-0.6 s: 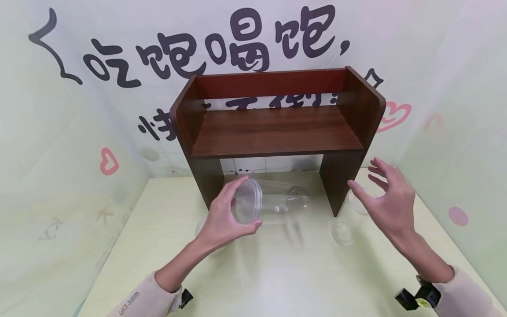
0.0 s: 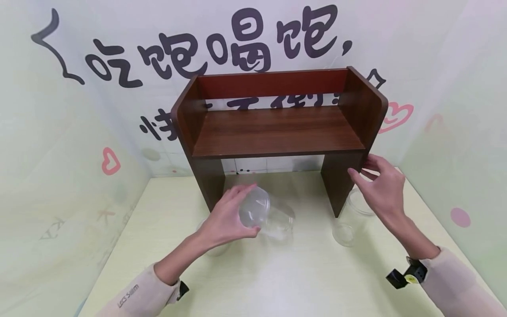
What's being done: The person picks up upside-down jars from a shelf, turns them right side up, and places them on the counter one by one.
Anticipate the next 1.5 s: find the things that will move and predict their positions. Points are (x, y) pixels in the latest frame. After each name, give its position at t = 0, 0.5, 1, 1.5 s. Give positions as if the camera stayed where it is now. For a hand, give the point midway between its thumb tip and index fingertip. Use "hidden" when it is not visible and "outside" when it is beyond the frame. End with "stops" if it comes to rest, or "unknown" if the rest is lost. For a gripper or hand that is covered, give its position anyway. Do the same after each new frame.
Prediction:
clear plastic jar with lid: (265, 214) (266, 222) (266, 226) (266, 227)
left hand: (252, 207) (256, 214) (262, 217) (260, 215)

